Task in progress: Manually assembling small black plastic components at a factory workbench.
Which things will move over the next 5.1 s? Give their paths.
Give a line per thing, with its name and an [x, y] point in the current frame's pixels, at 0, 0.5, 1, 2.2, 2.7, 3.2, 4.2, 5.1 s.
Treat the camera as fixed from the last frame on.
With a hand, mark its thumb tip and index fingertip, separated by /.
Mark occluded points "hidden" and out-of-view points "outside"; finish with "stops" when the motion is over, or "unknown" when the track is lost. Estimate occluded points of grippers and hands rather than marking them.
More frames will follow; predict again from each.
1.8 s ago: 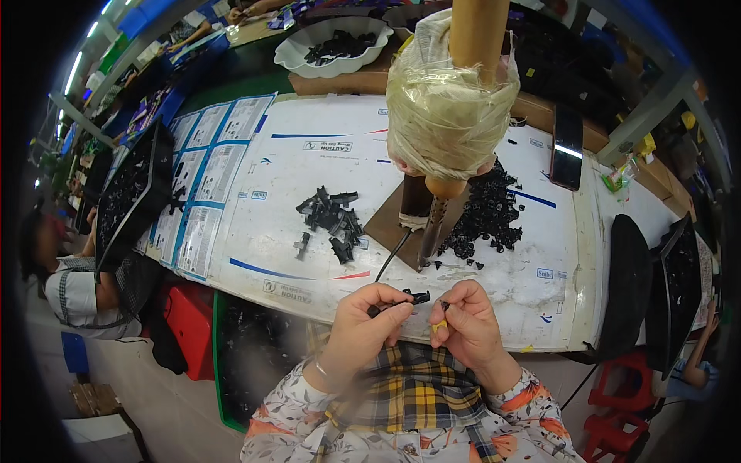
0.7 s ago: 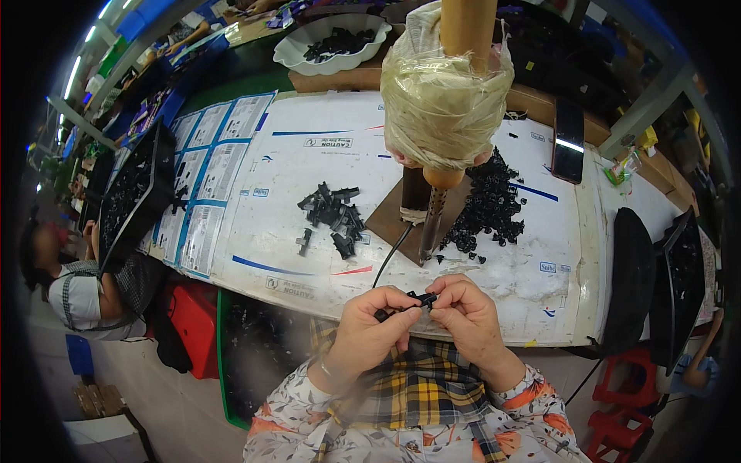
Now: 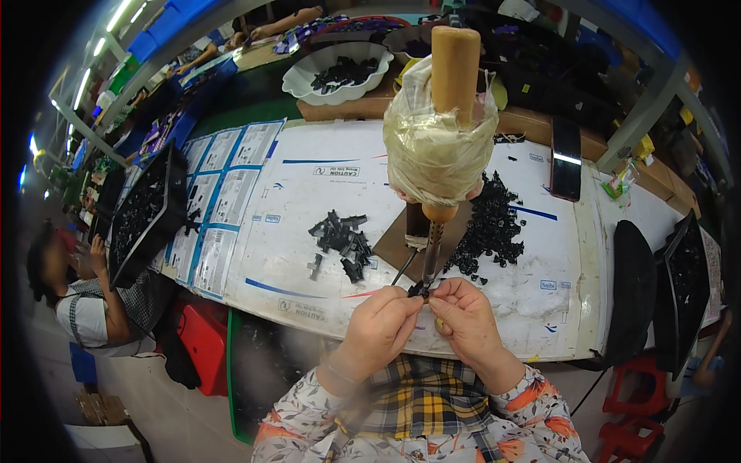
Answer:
long black plastic part: hidden hidden hidden [311, 267] [395, 318] [411, 320] [414, 315] [416, 323]
right hand: [434, 301]/[435, 296] [436, 298]/[440, 294] [436, 299]/[444, 293] [461, 313]/[451, 306] [461, 313]/[451, 309] [456, 323]/[454, 318] [454, 314]/[452, 309] [452, 329]/[455, 322]

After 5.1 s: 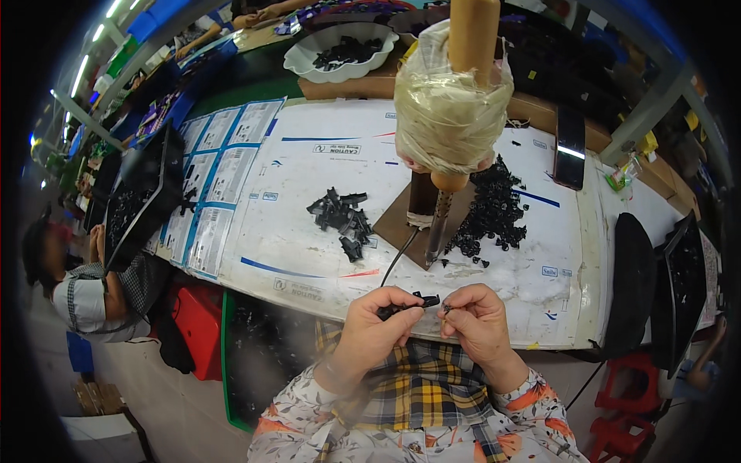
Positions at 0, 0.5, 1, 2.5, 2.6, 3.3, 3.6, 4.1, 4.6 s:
long black plastic part: [415, 304] [412, 307] [413, 311] [418, 269] [417, 269] hidden hidden hidden hidden
left hand: [416, 313]/[419, 305] [416, 313]/[418, 307] [419, 322]/[421, 316] [413, 287]/[420, 278] [413, 287]/[419, 278] [335, 303]/[326, 305] [316, 309]/[308, 308] [305, 213]/[320, 196] [337, 219]/[355, 197]
right hand: [451, 312]/[454, 305] [436, 319]/[438, 313] [437, 316]/[438, 312] [437, 276]/[441, 275] [436, 276]/[442, 275] [443, 275]/[454, 250] [445, 261]/[451, 243] [465, 245]/[465, 234] [457, 238]/[462, 222]

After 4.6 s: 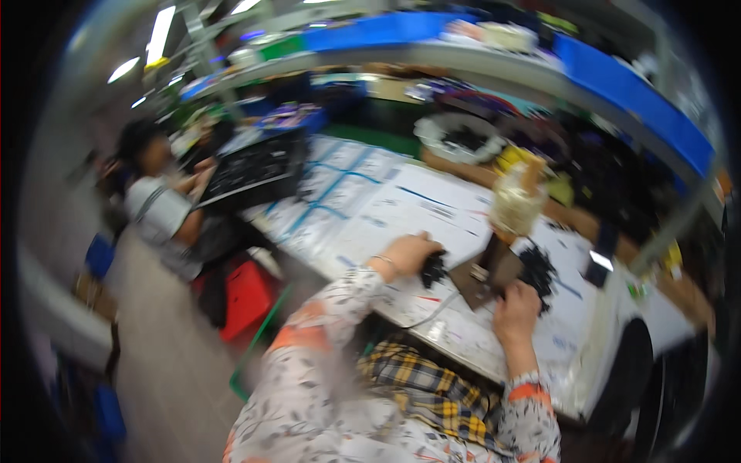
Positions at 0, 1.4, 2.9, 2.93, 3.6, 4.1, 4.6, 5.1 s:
long black plastic part: hidden hidden [394, 287] [391, 287] [388, 280] [416, 297] [441, 307] [451, 313]
handful of small black clips: hidden hidden [542, 310] [540, 313] [523, 327] [509, 338] [496, 335] [492, 343]
left hand: [424, 260]/[442, 249] [427, 299]/[428, 297] [400, 291]/[395, 286] [399, 290]/[394, 286] [386, 292]/[394, 269] [413, 300]/[414, 289] [438, 300]/[441, 297] [450, 317]/[455, 313]
right hand: [503, 301]/[510, 290] [510, 313]/[516, 305] [559, 296]/[542, 296] [559, 298]/[542, 297] [509, 315]/[507, 317] [518, 327]/[509, 322] [501, 331]/[501, 325] [494, 333]/[492, 327]

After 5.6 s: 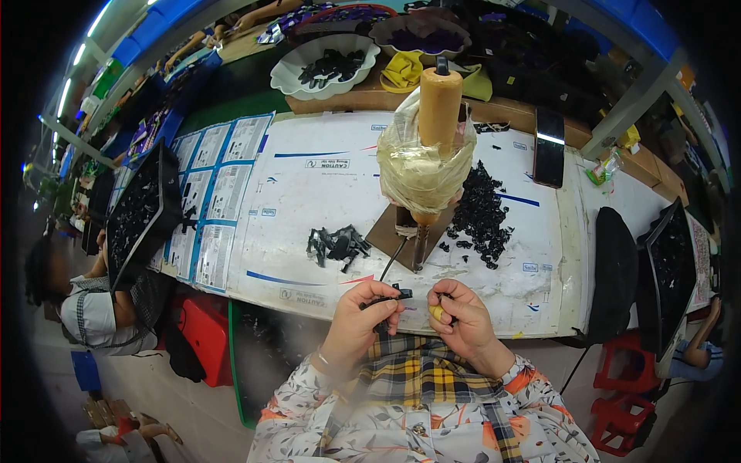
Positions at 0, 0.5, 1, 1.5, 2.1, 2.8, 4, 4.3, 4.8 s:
long black plastic part: [391, 296] [397, 298] [402, 303] [401, 305] [402, 294] [407, 274] [408, 273] [387, 283] hidden
handful of small black clips: [449, 310] [446, 302] [444, 306] [443, 308] [443, 297] [439, 283] [441, 280] [448, 299] hidden
left hand: [392, 303]/[395, 296] [397, 302]/[400, 297] [404, 306]/[406, 302] [406, 307]/[407, 306] [411, 307]/[409, 303] [403, 292]/[408, 284] [405, 290]/[409, 286] [385, 294]/[384, 292] [309, 263]/[305, 257]
right hand: [449, 294]/[442, 288] [444, 299]/[442, 294] [427, 312]/[430, 307] [424, 312]/[425, 309] [424, 298]/[426, 294] [423, 283]/[428, 280] [427, 282]/[432, 278] [448, 275]/[439, 274] [441, 286]/[437, 284]

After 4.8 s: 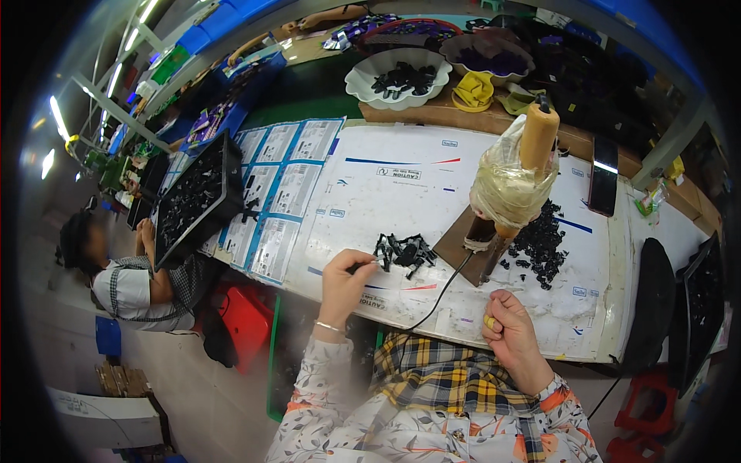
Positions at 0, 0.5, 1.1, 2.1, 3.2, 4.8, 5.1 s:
long black plastic part: hidden [370, 259] [371, 262] [456, 314] [471, 283] hidden hidden
left hand: [376, 265]/[373, 259] [367, 269]/[360, 258] [370, 272]/[367, 267] [464, 319]/[463, 316] unknown
right hand: [498, 301]/[495, 299] [493, 309]/[492, 304] [484, 320]/[490, 311] [478, 327]/[481, 322] [485, 296]/[493, 295] [501, 300]/[493, 297] [510, 294]/[494, 294]

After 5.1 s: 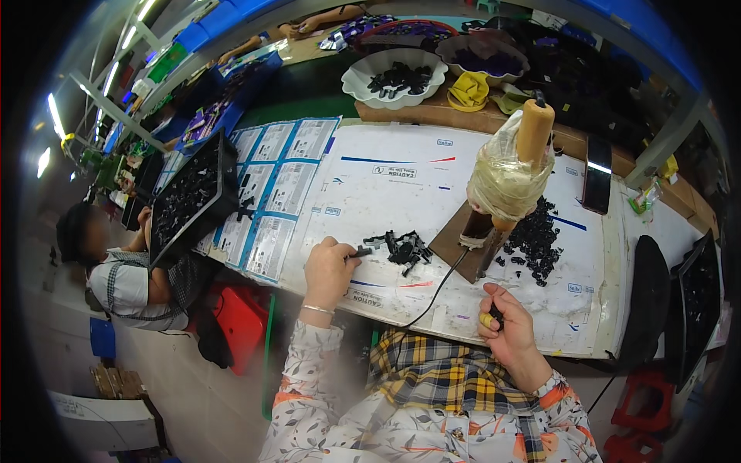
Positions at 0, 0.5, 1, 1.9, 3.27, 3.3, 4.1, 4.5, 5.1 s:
long black plastic part: [360, 253] [368, 265] [441, 298] [453, 300] [456, 309] [456, 309] [458, 307] [459, 289] [465, 283]
left hand: [354, 262]/[348, 254] [371, 276]/[366, 269] [440, 307]/[441, 301] [453, 308]/[454, 305] [461, 315]/[463, 314] [460, 315]/[463, 314] [463, 320]/[467, 316] [459, 303]/[460, 299] [461, 301]/[465, 294]
right hand: [504, 291]/[488, 291] [503, 291]/[493, 291] [501, 295]/[494, 291] [501, 296]/[496, 292] [477, 319]/[480, 315] [477, 319]/[480, 315] [481, 314]/[485, 309] [477, 297]/[479, 293] [480, 293]/[486, 290]

